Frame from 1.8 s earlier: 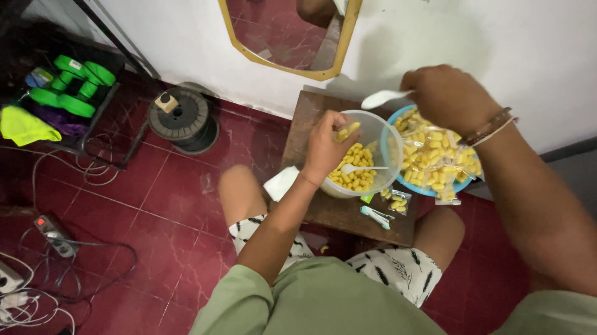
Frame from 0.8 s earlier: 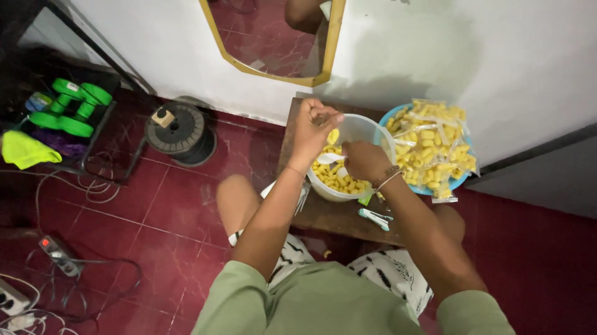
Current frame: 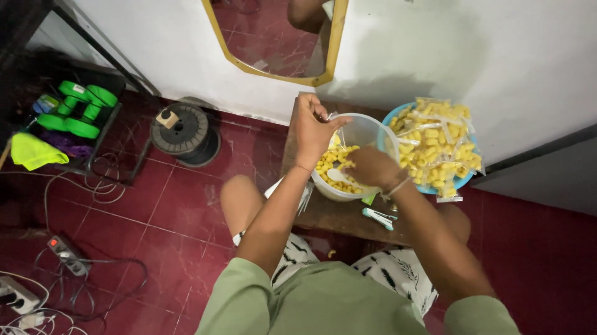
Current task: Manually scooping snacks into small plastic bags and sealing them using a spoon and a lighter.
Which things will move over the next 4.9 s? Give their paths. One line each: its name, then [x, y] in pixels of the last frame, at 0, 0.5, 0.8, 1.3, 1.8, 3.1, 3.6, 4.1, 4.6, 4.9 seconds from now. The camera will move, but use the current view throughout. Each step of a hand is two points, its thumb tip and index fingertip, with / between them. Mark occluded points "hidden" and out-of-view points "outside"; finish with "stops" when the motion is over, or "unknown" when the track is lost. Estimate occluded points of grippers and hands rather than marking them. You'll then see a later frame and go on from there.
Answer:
small clear plastic snack bag: [335, 136] [349, 128] [346, 131] [350, 128] [350, 126] [353, 130] stops
left hand: [351, 117]/[317, 104] [349, 116]/[327, 94] [349, 118]/[349, 118] [351, 123]/[349, 114] [347, 122]/[330, 118] [344, 125]/[344, 115] [343, 127]/[344, 121] [346, 130]/[346, 125] stops
right hand: [344, 169]/[347, 161] [358, 132]/[356, 128] [349, 133]/[350, 128] [353, 119]/[357, 115] [360, 116]/[370, 115] [363, 123]/[364, 118] [365, 124]/[363, 122] stops

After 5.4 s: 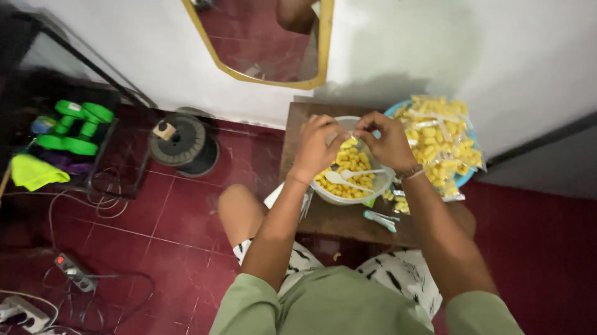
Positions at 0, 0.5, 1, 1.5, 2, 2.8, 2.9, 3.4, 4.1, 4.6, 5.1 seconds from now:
small clear plastic snack bag: [350, 140] [343, 140] [342, 140] [339, 139] [341, 141] [335, 137] [337, 137] [341, 144] [342, 138] [336, 140] [338, 141]
light blue stapler: [382, 220] [382, 220] [382, 220] [371, 214] [397, 139] [338, 116] [341, 115] [341, 118] [367, 101] [343, 115] [343, 111]
left hand: [345, 136]/[345, 134] [343, 137]/[340, 138] [341, 139]/[338, 139] [339, 137]/[337, 137] [339, 139]/[339, 139] [339, 137]/[334, 136] [339, 138]/[334, 137] [336, 138]/[337, 139] [333, 133]/[332, 129] [335, 133]/[332, 132] [337, 134]/[334, 135]
right hand: [355, 131]/[358, 124] [393, 135]/[394, 130] [371, 234]/[376, 219] [378, 222]/[376, 207] [427, 118]/[403, 126] [362, 95]/[343, 120] [363, 95]/[345, 119] [364, 93]/[349, 124] [383, 90]/[360, 118] [369, 96]/[343, 117] [363, 93]/[345, 121]

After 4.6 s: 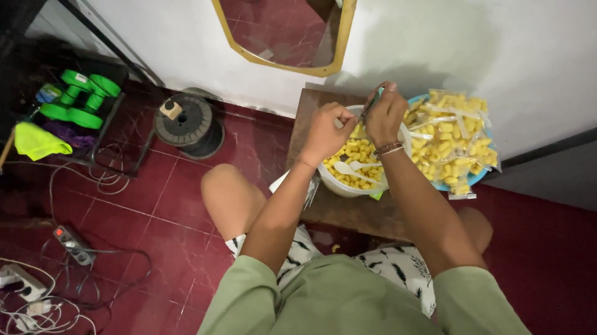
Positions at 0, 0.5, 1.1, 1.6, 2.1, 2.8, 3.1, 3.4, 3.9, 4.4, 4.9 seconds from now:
small clear plastic snack bag: [357, 128] [360, 129] [362, 126] [521, 126] hidden hidden hidden hidden hidden hidden hidden
light blue stapler: [372, 100] [373, 96] [391, 119] [559, 146] [469, 168] [443, 225] [386, 222] [376, 212] [387, 216] stops
small clear plastic snack bag: hidden hidden hidden hidden hidden hidden hidden hidden [303, 183] [323, 106] [359, 108]
left hand: [356, 120]/[354, 120] [359, 122]/[356, 123] [356, 117]/[357, 114] [350, 105]/[352, 96] [353, 108]/[354, 96] [276, 121]/[276, 121] [301, 184]/[298, 181] [299, 187]/[295, 185] [301, 185]/[298, 184] [326, 119]/[319, 116] [364, 112]/[359, 98]
right hand: [398, 83]/[368, 105] [392, 80]/[368, 109] [379, 122]/[375, 116] [538, 136]/[540, 137] [455, 167]/[454, 160] [417, 223]/[423, 210] [386, 228]/[383, 215] [377, 216]/[374, 206] [386, 185]/[389, 177] [357, 119]/[354, 102] [370, 97]/[371, 97]

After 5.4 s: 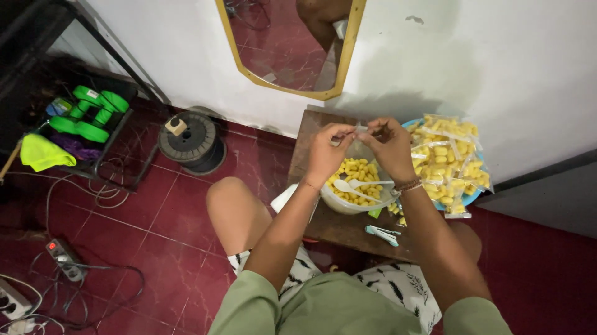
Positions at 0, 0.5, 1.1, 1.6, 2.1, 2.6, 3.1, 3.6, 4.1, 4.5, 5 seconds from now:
white plastic spoon: [351, 190] [351, 190] [351, 190] [351, 190] [351, 190] [346, 186] [347, 176] [343, 178] [342, 175] [339, 179] [343, 173]
right hand: [357, 136]/[370, 126] [367, 174]/[367, 170] [365, 136]/[363, 129] [364, 135]/[370, 134] [364, 138]/[383, 138] [357, 194]/[364, 192] [358, 175]/[365, 177] [349, 171]/[353, 173] [349, 173]/[348, 170] [345, 175]/[344, 173] [354, 167]/[357, 165]

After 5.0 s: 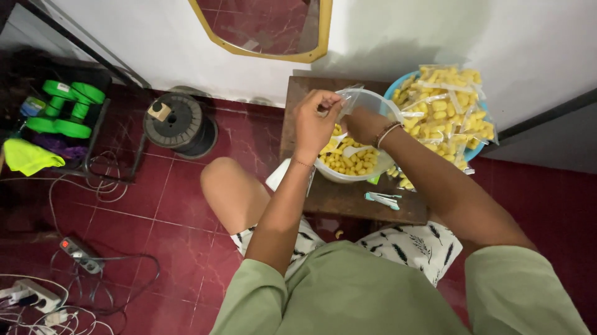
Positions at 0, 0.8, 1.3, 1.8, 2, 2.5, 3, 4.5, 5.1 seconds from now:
white plastic spoon: [336, 140] [332, 150] [332, 148] [356, 139] [383, 126] [377, 84] [366, 88] [344, 125] [337, 139]
left hand: [343, 104]/[339, 101] [344, 102]/[340, 100] [346, 102]/[340, 100] [343, 98]/[335, 94] [346, 102]/[338, 96] [347, 104]/[344, 99] [350, 106]/[347, 99] [340, 100]/[335, 84] [338, 101]/[330, 83]
right hand: [347, 132]/[350, 130] [344, 141]/[345, 143] [343, 143]/[345, 144] [373, 131]/[372, 130] [401, 119]/[400, 118] [403, 75]/[403, 75] [395, 79]/[397, 83] [360, 112]/[359, 114] [348, 128]/[353, 132]

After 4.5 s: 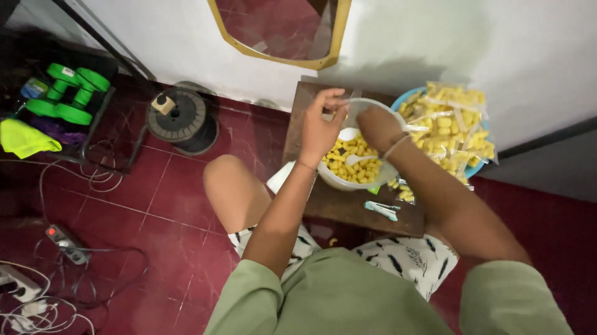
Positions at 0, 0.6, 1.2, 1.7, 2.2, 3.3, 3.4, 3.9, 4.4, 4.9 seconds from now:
white plastic spoon: [350, 134] [340, 148] [335, 148] [351, 152] [405, 96] [378, 93] [380, 91] [379, 89] [379, 89] [421, 76]
small clear plastic snack bag: [349, 104] [349, 109] [347, 109] [343, 99] [349, 114] [363, 107] [365, 107] [364, 108] [369, 107] [356, 99]
left hand: [349, 109]/[345, 94] [347, 110]/[341, 93] [348, 108]/[341, 91] [339, 97]/[326, 82] [360, 113]/[353, 92] [363, 117]/[362, 96] [361, 117]/[364, 101] [357, 114]/[359, 102] [367, 116]/[366, 98] [364, 115]/[359, 95]
right hand: [365, 123]/[364, 125] [352, 137]/[356, 141] [346, 147]/[347, 142] [367, 145]/[366, 143] [436, 86]/[430, 93] [417, 82]/[413, 89] [423, 80]/[419, 86] [418, 72]/[406, 75] [422, 70]/[404, 75] [465, 75]/[464, 79]

